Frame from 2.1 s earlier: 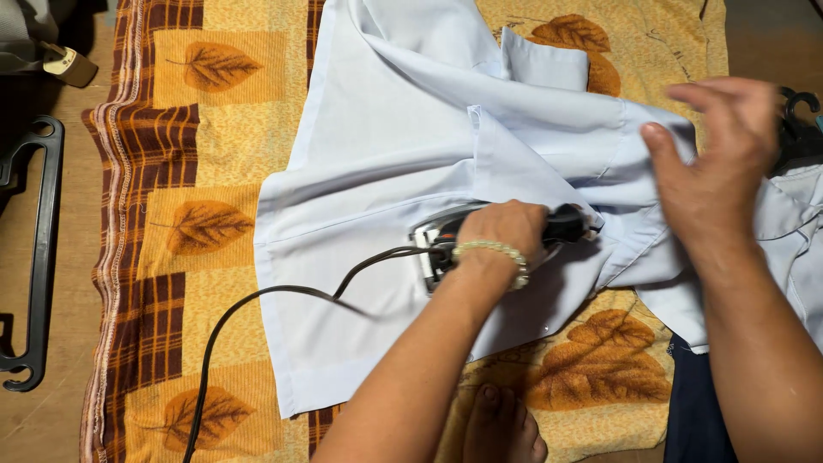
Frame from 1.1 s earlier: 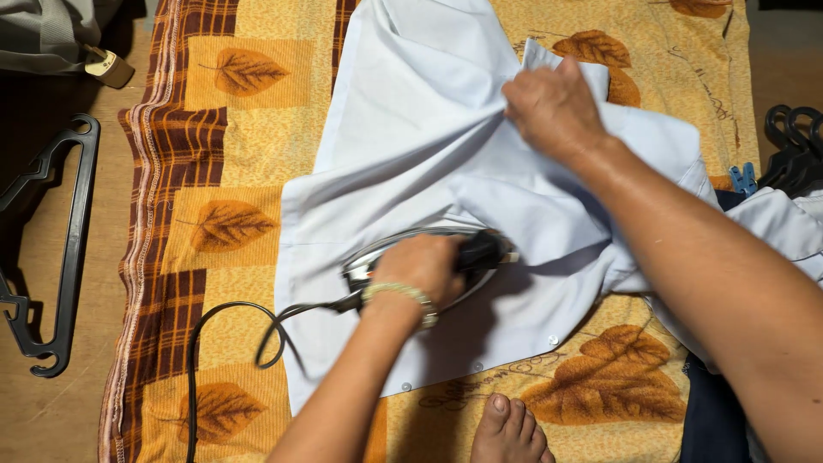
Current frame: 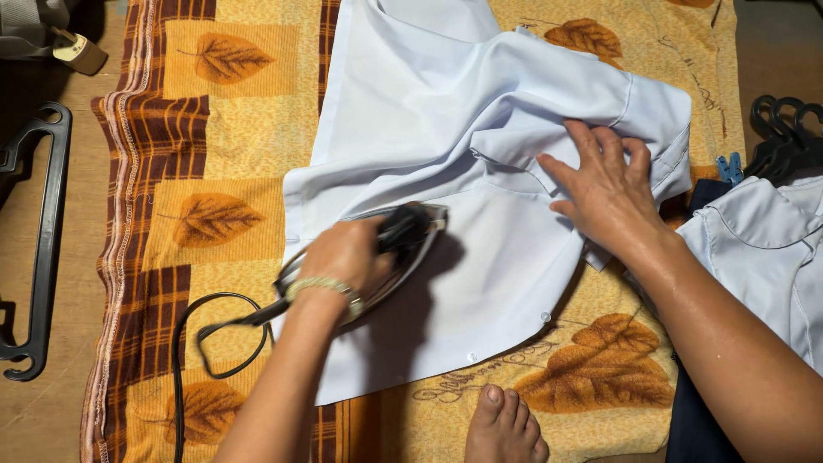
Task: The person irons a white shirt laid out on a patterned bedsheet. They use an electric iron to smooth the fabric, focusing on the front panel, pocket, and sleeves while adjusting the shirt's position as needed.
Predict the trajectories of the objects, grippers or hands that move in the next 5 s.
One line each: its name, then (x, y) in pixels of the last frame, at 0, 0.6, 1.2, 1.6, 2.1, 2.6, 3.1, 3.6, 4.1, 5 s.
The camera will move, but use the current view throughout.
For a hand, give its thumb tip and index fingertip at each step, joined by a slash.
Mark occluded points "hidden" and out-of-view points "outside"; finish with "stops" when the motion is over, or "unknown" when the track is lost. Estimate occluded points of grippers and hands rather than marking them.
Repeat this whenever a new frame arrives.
black and silver electric iron: (368, 257) (436, 256) (398, 306) (384, 304) (503, 270) (414, 287) (540, 283) (527, 282) (380, 321) (356, 327)
left hand: (385, 259)/(387, 231) (456, 259)/(464, 236) (419, 324)/(425, 283) (402, 316)/(410, 277) (530, 283)/(529, 267) (435, 299)/(443, 264) (581, 302)/(570, 286) (561, 296)/(553, 281) (401, 337)/(409, 301) (379, 342)/(379, 315)
right hand: (555, 211)/(539, 165) (555, 265)/(569, 242) (484, 276)/(488, 263) (556, 262)/(592, 232) (617, 227)/(615, 229) (664, 242)/(666, 247) (654, 257)/(663, 268) (648, 258)/(658, 274) (572, 284)/(585, 261) (298, 205)/(281, 175)

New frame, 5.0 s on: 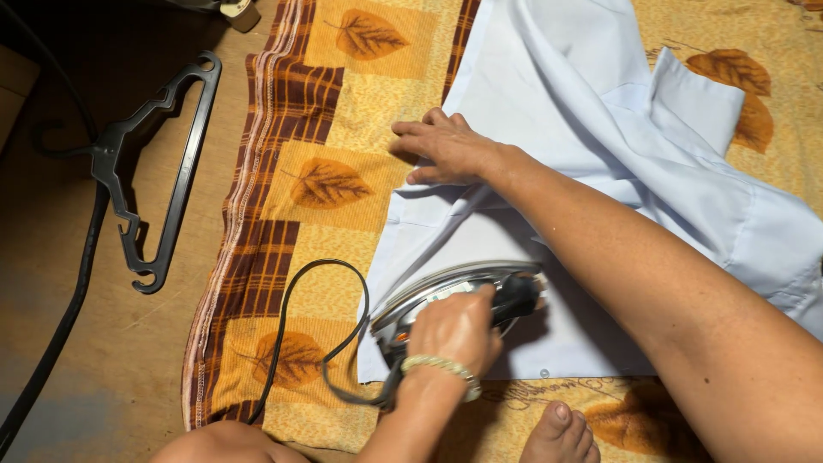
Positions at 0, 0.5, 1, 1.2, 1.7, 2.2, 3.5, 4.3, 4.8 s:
black and silver electric iron: (458, 309) (415, 322) (418, 273) (379, 294) (362, 206) (412, 222) (387, 301) (567, 224) (526, 242)
white short-sleeved shirt: (579, 193) (535, 197) (510, 192) (506, 193) (532, 183) (553, 187) (552, 190) (553, 172) (561, 181)
left hand: (480, 328)/(482, 302) (449, 345)/(439, 326) (449, 278)/(438, 263) (411, 301)/(395, 280) (368, 205)/(377, 171) (421, 223)/(443, 199) (388, 323)/(406, 285) (593, 224)/(601, 212) (543, 253)/(556, 234)
right hand: (411, 182)/(398, 151) (440, 130)/(430, 121) (386, 65)/(379, 51) (369, 59)/(367, 53) (482, 193)/(476, 179) (604, 246)/(603, 216) (654, 246)/(655, 214) (713, 223)/(709, 199) (707, 209)/(704, 205)

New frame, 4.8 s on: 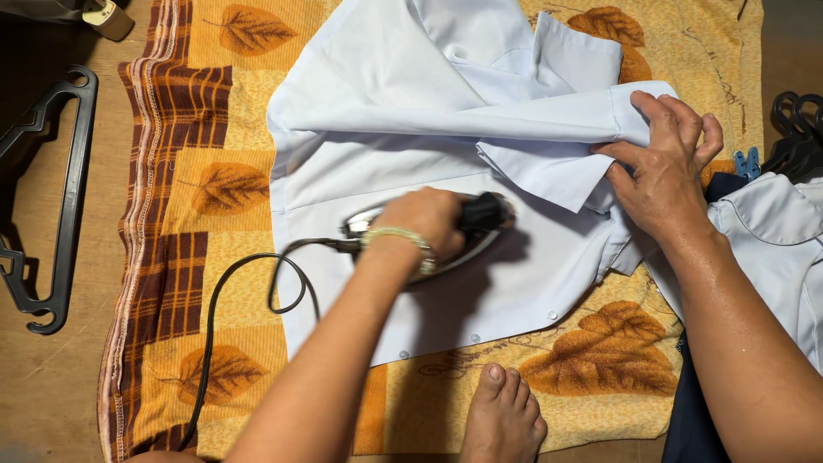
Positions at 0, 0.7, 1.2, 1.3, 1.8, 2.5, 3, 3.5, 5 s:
black and silver electric iron: (432, 229) (351, 283) (276, 253) (291, 278) (229, 267) (246, 288) (266, 286) (261, 296) (253, 108)
white short-sleeved shirt: (469, 161) (470, 164) (470, 171) (470, 171) (470, 171) (453, 205) (437, 201) (448, 192) (326, 128)
left hand: (448, 237)/(462, 215) (361, 298)/(368, 259) (271, 249)/(282, 216) (280, 287)/(299, 249) (218, 270)/(225, 234) (243, 295)/(240, 258) (268, 294)/(262, 255) (273, 304)/(263, 265) (268, 91)/(261, 79)
right hand: (605, 169)/(601, 165) (582, 219)/(557, 198) (494, 306)/(469, 249) (482, 314)/(461, 253) (392, 386)/(365, 333) (333, 435)/(331, 432) (376, 274)/(371, 265) (340, 122)/(303, 104) (264, 24)/outside

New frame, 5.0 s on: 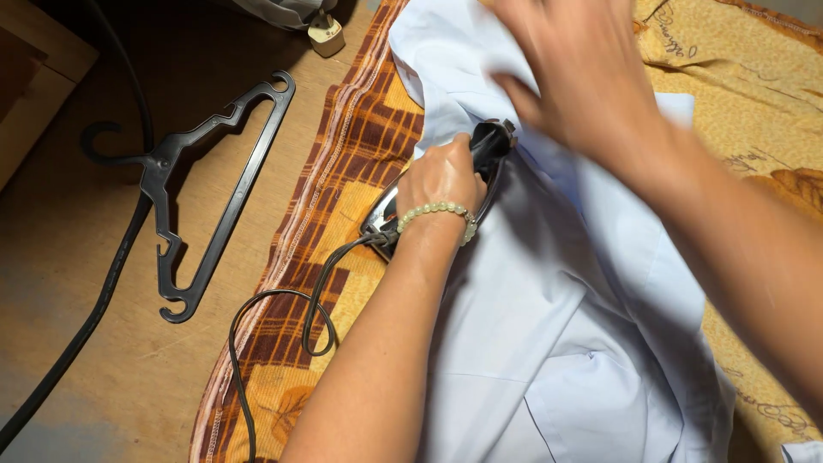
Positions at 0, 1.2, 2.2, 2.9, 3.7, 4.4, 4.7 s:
black and silver electric iron: (442, 186) (407, 295) (641, 342) (430, 340) (518, 343) (730, 379) (682, 373)
white short-sleeved shirt: (553, 264) (537, 274) (563, 272) (577, 306) (563, 280) (593, 283) (612, 283)
left hand: (467, 177)/(462, 161) (398, 284)/(394, 245) (677, 349)/(683, 336) (425, 358)/(444, 317) (529, 362)/(550, 321) (795, 388)/(789, 387) (726, 380)/(735, 375)
right hand: (514, 133)/(515, 82) (718, 292)/(696, 277) (805, 331)/outside outside/(628, 437) (772, 381)/(749, 353) outside outside

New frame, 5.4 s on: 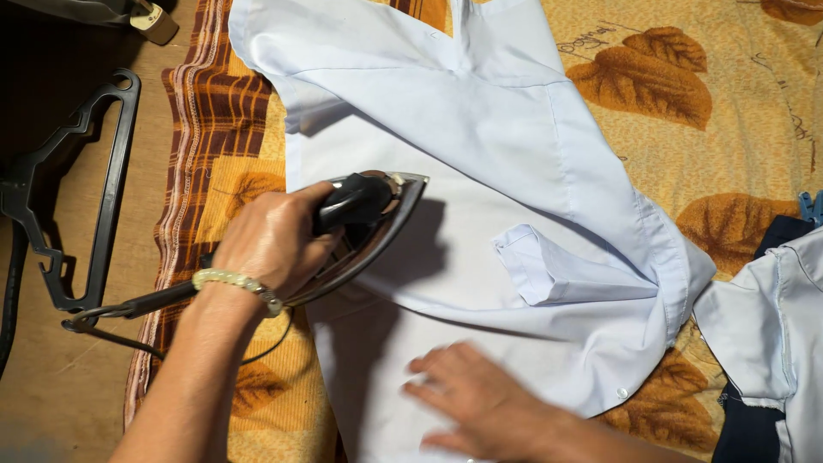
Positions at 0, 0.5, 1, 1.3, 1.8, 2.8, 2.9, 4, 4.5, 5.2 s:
black and silver electric iron: (334, 231) (286, 287) (283, 305) (330, 306) (380, 302) (361, 312) (348, 321) (294, 296) (389, 266) (397, 286)
white short-sleeved shirt: (476, 219) (453, 238) (445, 236) (459, 233) (455, 233) (447, 235) (447, 235) (445, 239) (444, 218) (451, 219)
left hand: (326, 237)/(335, 205) (277, 297)/(289, 254) (275, 321)/(285, 277) (331, 323)/(349, 280) (385, 321)/(403, 277) (367, 329)/(383, 300) (349, 340)/(366, 303) (291, 302)/(309, 256) (397, 270)/(412, 232) (409, 299)/(424, 260)
right hand: (446, 432)/(420, 385) outside (466, 310)/(464, 255) (509, 327)/(518, 263) (514, 325)/(524, 262) (442, 292)/(432, 277) (445, 286)/(434, 266) (601, 324)/(583, 311) (582, 263)/(623, 223) (629, 232)/(620, 213)

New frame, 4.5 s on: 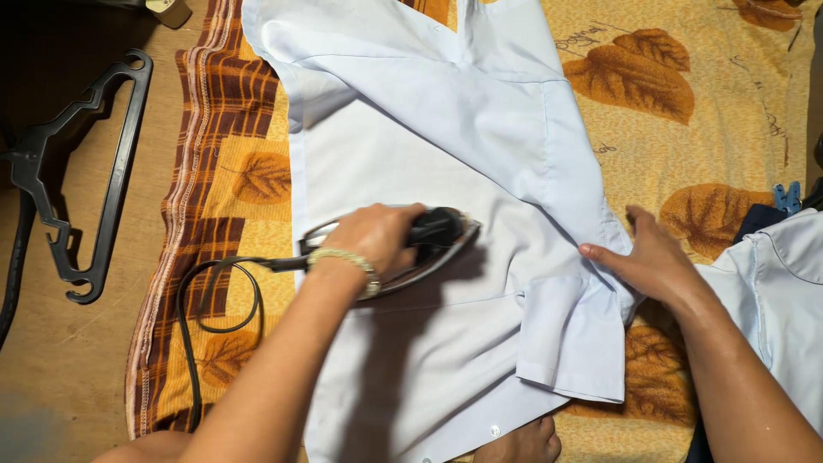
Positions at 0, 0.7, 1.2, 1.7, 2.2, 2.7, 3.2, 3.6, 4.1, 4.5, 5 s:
black and silver electric iron: (396, 247) (404, 267) (562, 252) (389, 225) (442, 208) (561, 188) (324, 193) (389, 174) (575, 145) (436, 144) (361, 243)
white short-sleeved shirt: (450, 206) (458, 205) (457, 200) (468, 200) (473, 160) (461, 177) (479, 203) (479, 211) (470, 186) (484, 190) (486, 187)
left hand: (405, 251)/(420, 215) (416, 280)/(431, 243) (593, 239)/(599, 234) (389, 232)/(402, 191) (451, 210)/(462, 177) (596, 173)/(602, 161) (315, 184)/(324, 144) (392, 170)/(405, 137) (602, 139)/(618, 121) (440, 139)/(457, 99) (362, 249)/(375, 215)
right hand: (586, 253)/(629, 215) (635, 222)/(627, 203) (665, 219)/(694, 192) (619, 191)/(618, 158) (679, 154)/(660, 133) (675, 158)/(676, 131) (707, 110)/(702, 124) (656, 108)/(633, 115) (701, 81)/(717, 50) (569, 189)/(574, 157) (537, 302)/(539, 269)

